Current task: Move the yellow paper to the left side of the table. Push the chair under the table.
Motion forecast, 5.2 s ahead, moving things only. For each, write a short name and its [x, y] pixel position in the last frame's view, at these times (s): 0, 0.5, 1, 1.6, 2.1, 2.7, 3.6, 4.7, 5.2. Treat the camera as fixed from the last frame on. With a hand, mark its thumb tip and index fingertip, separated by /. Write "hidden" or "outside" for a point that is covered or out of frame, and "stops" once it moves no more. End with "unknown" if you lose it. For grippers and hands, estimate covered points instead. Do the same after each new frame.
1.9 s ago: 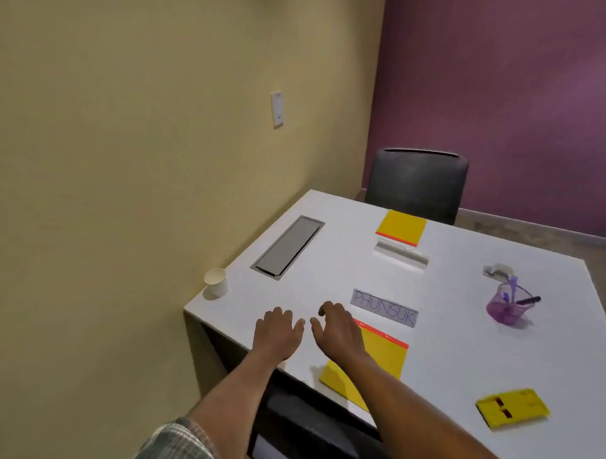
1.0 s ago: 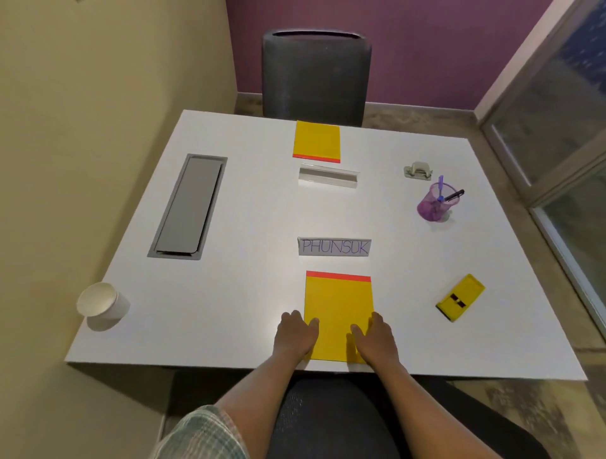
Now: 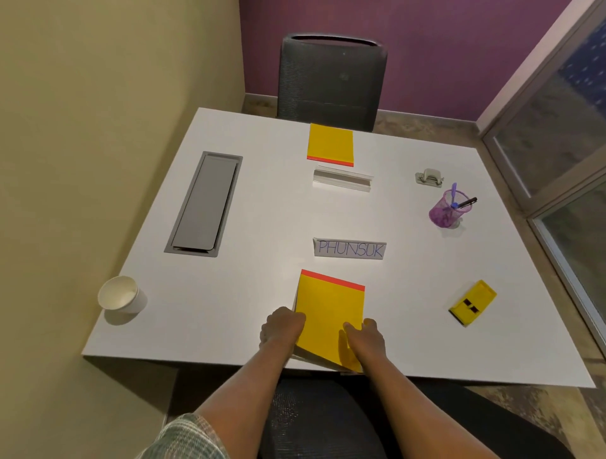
yellow notepad with red strip: [329, 319] [269, 290] [222, 257] [186, 242] [183, 245] [175, 242] stops
left hand: [294, 321]/[293, 322] [230, 299]/[238, 284] [179, 266]/[182, 255] [141, 251]/[142, 244] [141, 256]/[139, 250] [220, 243]/[212, 232] [488, 340]/[473, 313] outside outside
right hand: [345, 323]/[363, 319] [295, 298]/[306, 295] [254, 275]/[253, 266] [216, 259]/[216, 248] [204, 258]/[214, 252] [250, 258]/[262, 248] [546, 365]/[557, 349] outside outside

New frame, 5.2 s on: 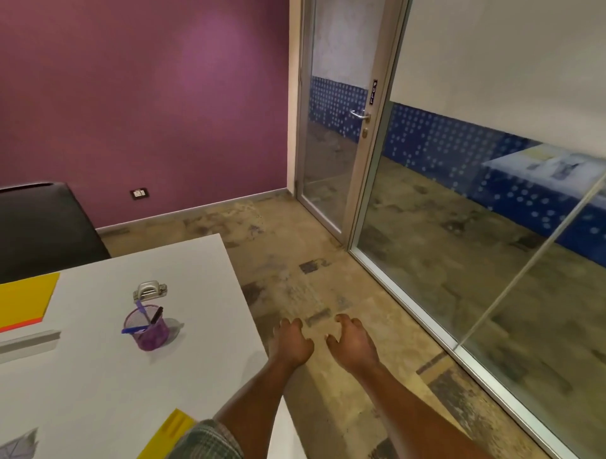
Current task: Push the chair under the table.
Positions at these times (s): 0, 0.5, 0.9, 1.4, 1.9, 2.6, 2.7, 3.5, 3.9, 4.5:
left hand: [315, 336]/[306, 324] [348, 285]/[335, 277] [328, 257]/[316, 252] [273, 215]/[264, 213] [230, 198]/[221, 199] [171, 184]/[160, 189] [155, 184]/[144, 189] [76, 215]/[68, 226] [47, 219]/[43, 230] [9, 257]/[9, 269]
right hand: [329, 330]/[338, 314] [367, 276]/[369, 263] [344, 247]/[345, 236] [284, 203]/[285, 197] [238, 186]/[236, 182] [176, 172]/[169, 168] [161, 172]/[153, 168] [54, 188]/[34, 188] [21, 187]/outside outside

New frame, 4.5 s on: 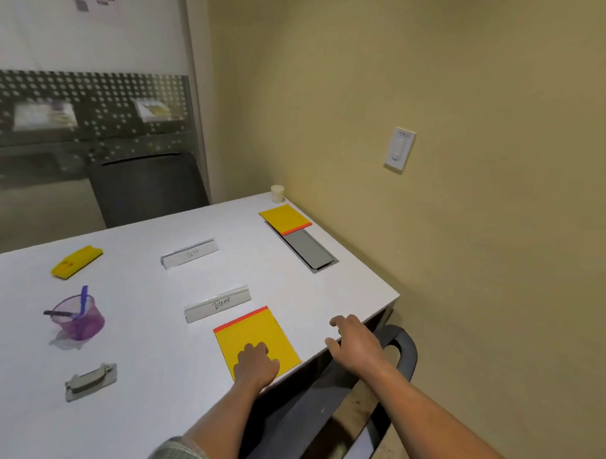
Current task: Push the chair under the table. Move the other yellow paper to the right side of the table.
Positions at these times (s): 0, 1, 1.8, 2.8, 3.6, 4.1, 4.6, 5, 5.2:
yellow notepad with red strip: [256, 341] [257, 346] [273, 345] [342, 283] [345, 280] stops
left hand: [275, 359]/[267, 350] [272, 363]/[244, 368] [275, 364]/[265, 379] [336, 294]/[330, 291] [340, 293]/[333, 288] [325, 283]/[316, 285] [268, 309]/[254, 312] [224, 361]/[206, 367] [206, 374]/[187, 381]
right hand: [327, 334]/[332, 318] [300, 336]/[296, 321] [301, 327]/[300, 322] [372, 275]/[370, 272] [370, 274]/[373, 267] [348, 269]/[351, 259] [299, 295]/[298, 279] [265, 338]/[261, 313] [245, 344]/[241, 319]

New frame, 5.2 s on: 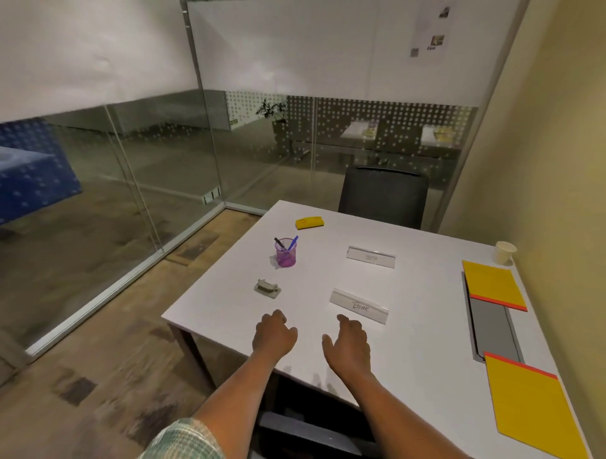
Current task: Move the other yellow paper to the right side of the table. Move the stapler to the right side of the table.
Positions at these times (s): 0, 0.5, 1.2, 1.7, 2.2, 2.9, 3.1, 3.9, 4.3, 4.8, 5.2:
gray metal stapler / hole punch: [267, 288] [267, 288] [267, 288] [263, 289] [294, 301] [431, 320] [476, 330] [534, 335] stops
left hand: [293, 327]/[284, 321] [279, 330]/[270, 325] [273, 340]/[268, 311] [272, 338]/[268, 309] [279, 343]/[278, 315] [408, 365]/[406, 338] [431, 367]/[424, 340] [437, 371]/[430, 342] [437, 371]/[430, 342] [438, 369]/[431, 342] [386, 363]/[392, 344]
right hand: [327, 333]/[341, 317] [301, 319]/[312, 306] [267, 293]/[273, 283] [266, 288]/[270, 286] [297, 298]/[290, 298] [441, 316]/[432, 314] [484, 325]/[481, 328] [528, 338]/[544, 328] [523, 336]/[544, 326] [491, 327]/[515, 317] [407, 307]/[422, 297]

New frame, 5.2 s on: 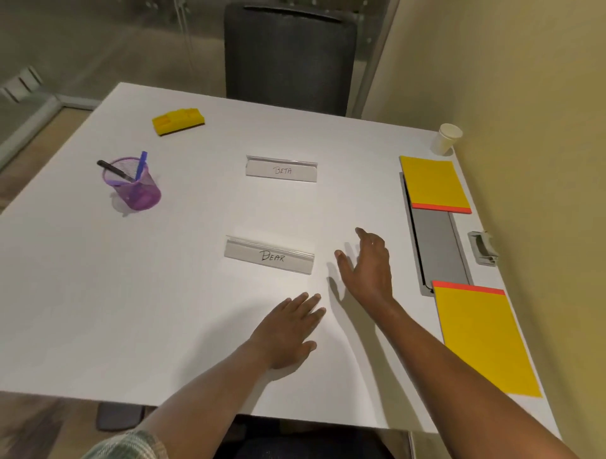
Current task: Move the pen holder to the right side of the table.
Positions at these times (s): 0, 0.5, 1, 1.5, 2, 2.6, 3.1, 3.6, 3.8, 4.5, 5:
purple pen holder with pens: [134, 184] [134, 184] [134, 184] [142, 191] [192, 207] [411, 223] [467, 238] [471, 248] [472, 247] [482, 256] [482, 256]
left hand: [315, 339]/[322, 305] [197, 332]/[185, 287] [177, 333]/[155, 288] [178, 335]/[157, 289] [179, 331]/[159, 288] [342, 343]/[335, 296] [352, 338]/[343, 293] [350, 339]/[342, 294] [351, 338]/[342, 294] [336, 335]/[327, 295] [218, 318]/[213, 268]
right hand: [341, 253]/[360, 232] [199, 235]/[216, 209] [126, 213]/[135, 180] [144, 198]/[148, 191] [197, 212]/[202, 208] [419, 228]/[426, 227] [472, 240]/[478, 239] [474, 255]/[480, 255] [477, 256]/[482, 255] [461, 280]/[487, 264] [308, 291]/[334, 269]

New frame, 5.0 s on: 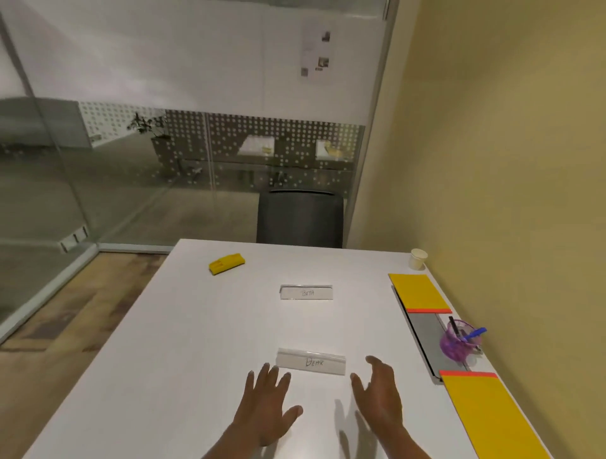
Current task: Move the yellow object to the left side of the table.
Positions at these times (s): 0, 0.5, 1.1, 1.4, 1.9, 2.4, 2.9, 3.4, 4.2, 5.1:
left hand: [298, 404]/[285, 368] [228, 431]/[207, 390] outside outside outside outside outside [56, 221]/[67, 204] [110, 201]/[126, 191] [197, 190]/[211, 185]
right hand: [355, 376]/[368, 359] [262, 412]/[278, 380] outside/[139, 426] outside/[4, 416] outside outside [3, 258]/[35, 239] [68, 222]/[92, 212] [121, 203]/[140, 201] [201, 191]/[215, 190]

